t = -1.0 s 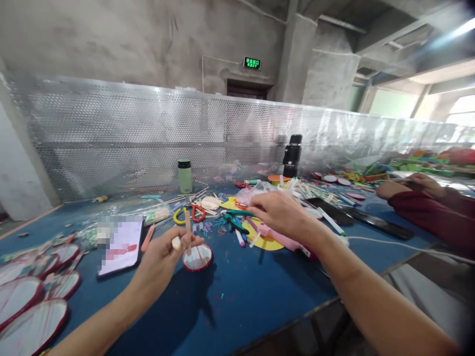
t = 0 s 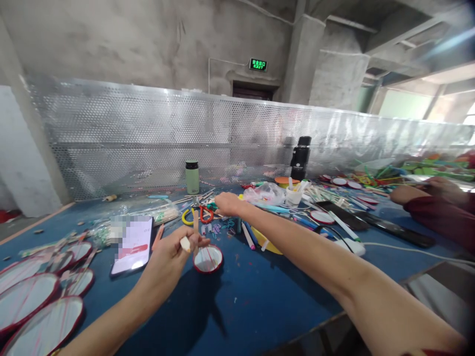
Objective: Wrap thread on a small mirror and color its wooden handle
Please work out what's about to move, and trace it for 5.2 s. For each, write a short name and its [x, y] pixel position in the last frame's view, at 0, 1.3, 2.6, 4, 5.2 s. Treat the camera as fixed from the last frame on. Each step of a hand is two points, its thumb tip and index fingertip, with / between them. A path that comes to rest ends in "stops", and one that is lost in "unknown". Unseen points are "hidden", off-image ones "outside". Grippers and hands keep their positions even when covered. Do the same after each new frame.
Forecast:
wooden handle stick: [196, 225] [201, 229] [202, 230] [205, 230] [206, 230]
teal marker pen: [238, 224] hidden [252, 192] [241, 227] [242, 226]
left hand: [203, 236]/[201, 248] [205, 239]/[201, 253] [207, 240]/[204, 255] [210, 240]/[213, 255] [210, 241]/[211, 256]
right hand: [216, 211]/[217, 204] [245, 227]/[244, 232] [245, 192]/[240, 194] [231, 225]/[226, 222] [232, 225]/[226, 222]

